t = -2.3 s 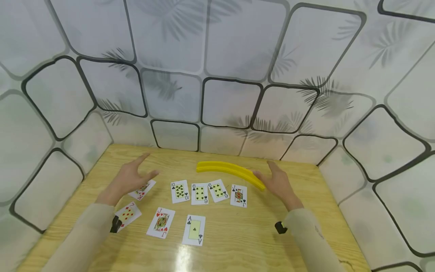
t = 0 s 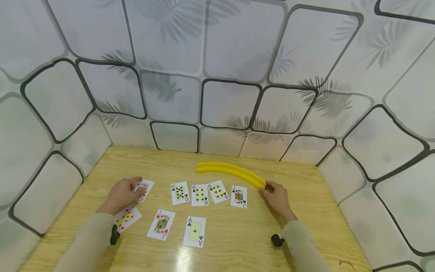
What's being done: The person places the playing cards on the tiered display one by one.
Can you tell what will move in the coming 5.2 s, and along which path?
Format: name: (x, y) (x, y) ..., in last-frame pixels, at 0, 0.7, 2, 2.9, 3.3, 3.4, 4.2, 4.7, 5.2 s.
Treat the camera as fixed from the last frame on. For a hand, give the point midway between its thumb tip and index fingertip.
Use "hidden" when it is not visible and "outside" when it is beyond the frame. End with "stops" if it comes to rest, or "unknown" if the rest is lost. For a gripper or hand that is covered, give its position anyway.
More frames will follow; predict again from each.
red king playing card: (141, 190) (142, 190) (140, 190) (162, 172) (180, 169) (186, 168) (222, 166) (236, 167) (251, 169)
left hand: (145, 184) (144, 184) (138, 180) (157, 165) (175, 164) (181, 163) (217, 160) (232, 161) (246, 162)

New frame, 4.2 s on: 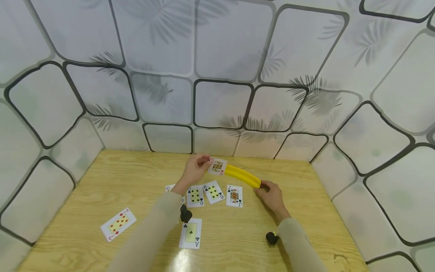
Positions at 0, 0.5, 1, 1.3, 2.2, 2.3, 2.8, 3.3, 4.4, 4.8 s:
red king playing card: (217, 166) (231, 167) (245, 168) (250, 170) (255, 169) stops
left hand: (212, 161) (226, 161) (240, 161) (246, 162) (250, 162) (250, 162) (251, 163) (251, 162) (250, 165) (244, 161)

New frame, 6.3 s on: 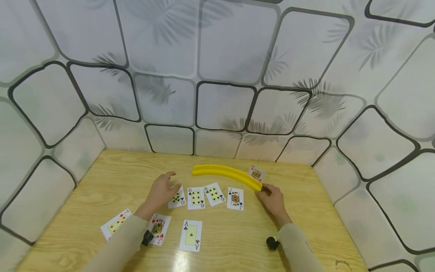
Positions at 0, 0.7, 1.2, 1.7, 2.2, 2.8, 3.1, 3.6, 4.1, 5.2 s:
black ten playing card: (176, 196) (176, 196) (176, 196) (175, 195) (174, 193) (175, 188) (183, 184) (196, 181) (212, 180) (237, 178)
left hand: (178, 179) (172, 193) (172, 194) (171, 194) (168, 187) (171, 182) (178, 179) (191, 178) (205, 177) (231, 174)

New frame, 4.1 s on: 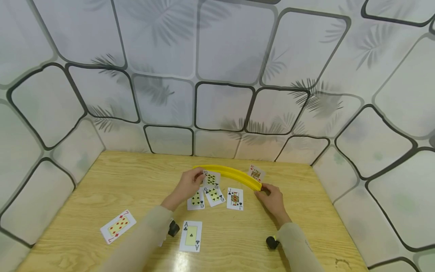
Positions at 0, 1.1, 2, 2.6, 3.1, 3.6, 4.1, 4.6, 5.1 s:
black ten playing card: (211, 180) (237, 178) (250, 178) (252, 177) stops
left hand: (205, 178) (231, 175) (244, 174) stops

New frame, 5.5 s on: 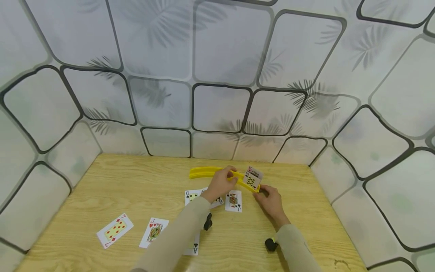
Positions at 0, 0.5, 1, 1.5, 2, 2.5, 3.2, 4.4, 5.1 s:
left hand: (237, 174) (220, 177) (199, 185) (191, 194) stops

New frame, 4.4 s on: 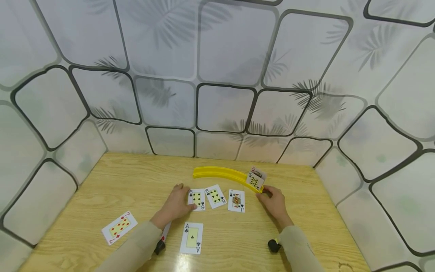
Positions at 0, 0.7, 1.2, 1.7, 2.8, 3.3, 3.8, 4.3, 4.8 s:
black eight playing card: (197, 199) (198, 199) (201, 197) (205, 190) (221, 173) (229, 171) (235, 167) (238, 165) (240, 166)
left hand: (193, 197) (193, 195) (197, 188) (200, 184) (217, 168) (225, 165) (230, 161) (234, 160) (236, 161)

